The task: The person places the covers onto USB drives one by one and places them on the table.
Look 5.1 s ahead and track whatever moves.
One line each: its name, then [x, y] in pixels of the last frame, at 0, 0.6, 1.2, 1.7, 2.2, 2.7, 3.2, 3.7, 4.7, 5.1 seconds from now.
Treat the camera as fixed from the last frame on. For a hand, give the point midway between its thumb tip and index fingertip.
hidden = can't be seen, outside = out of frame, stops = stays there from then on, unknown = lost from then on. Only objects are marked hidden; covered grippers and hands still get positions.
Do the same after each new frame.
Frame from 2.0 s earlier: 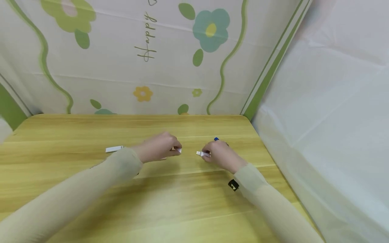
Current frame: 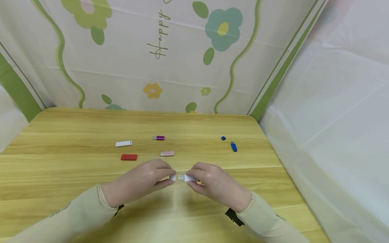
white USB drive: [188, 178] [186, 178] [186, 177] [185, 178] [184, 179] [184, 178] [189, 173] [198, 156] [194, 140] [192, 139]
white USB cap: [173, 178] [176, 178] [177, 177] [176, 178] [177, 179] [178, 178] [182, 173] [191, 156] [190, 140] [188, 138]
left hand: [173, 181] [175, 183] [175, 182] [176, 183] [176, 183] [177, 181] [181, 178] [190, 160] [188, 141] [187, 141]
right hand: [186, 182] [183, 182] [183, 181] [183, 182] [182, 182] [181, 182] [186, 176] [194, 159] [192, 142] [191, 141]

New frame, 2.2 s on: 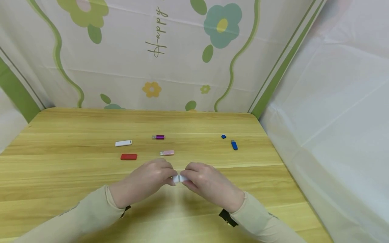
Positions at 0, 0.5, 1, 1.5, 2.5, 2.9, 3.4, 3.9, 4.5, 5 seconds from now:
white USB drive: [184, 178] [183, 177] [188, 173] [198, 155] [195, 138] [192, 137] stops
white USB cap: [176, 179] [177, 178] [182, 173] [192, 155] [191, 138] stops
left hand: [175, 182] [176, 181] [180, 177] [190, 160] [188, 140] stops
right hand: [181, 182] [180, 181] [186, 176] [194, 159] [192, 141] stops

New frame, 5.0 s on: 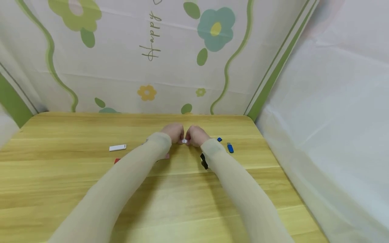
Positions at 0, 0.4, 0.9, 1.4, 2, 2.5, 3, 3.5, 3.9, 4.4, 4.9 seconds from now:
blue USB drive: [230, 148] [231, 147] [232, 147] [231, 145] [231, 148] [230, 151] [215, 157] [200, 166] [188, 173] [171, 180] [163, 182]
blue USB cap: [219, 139] [219, 139] [219, 139] [221, 139] [214, 141] [206, 144] [176, 158] [157, 169] [150, 176] [149, 180] [148, 182]
left hand: [181, 143] [187, 139] [218, 137] [220, 140] [219, 145] [206, 149] [174, 165] [157, 176] [150, 183] [149, 187] [149, 187]
right hand: [186, 143] [203, 138] [230, 144] [232, 147] [234, 152] [229, 157] [215, 160] [198, 170] [186, 178] [169, 185] [161, 186]

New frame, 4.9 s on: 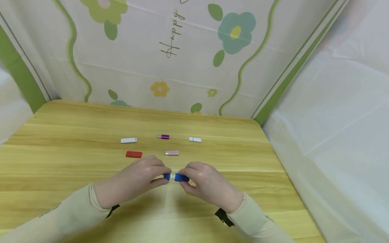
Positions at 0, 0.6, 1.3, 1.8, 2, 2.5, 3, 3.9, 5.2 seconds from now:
blue USB drive: [181, 178] [177, 178] [176, 178] [177, 176] [179, 176] [185, 175] [193, 177] [215, 156] [213, 152]
blue USB cap: [167, 176] [168, 177] [168, 177] [170, 176] [173, 176] [179, 174] [186, 176] [210, 156] [211, 152]
left hand: [168, 182] [168, 182] [167, 184] [170, 181] [173, 181] [178, 180] [186, 183] [209, 159] [208, 154]
right hand: [178, 181] [174, 182] [173, 182] [174, 181] [177, 180] [182, 179] [190, 181] [213, 160] [213, 155]

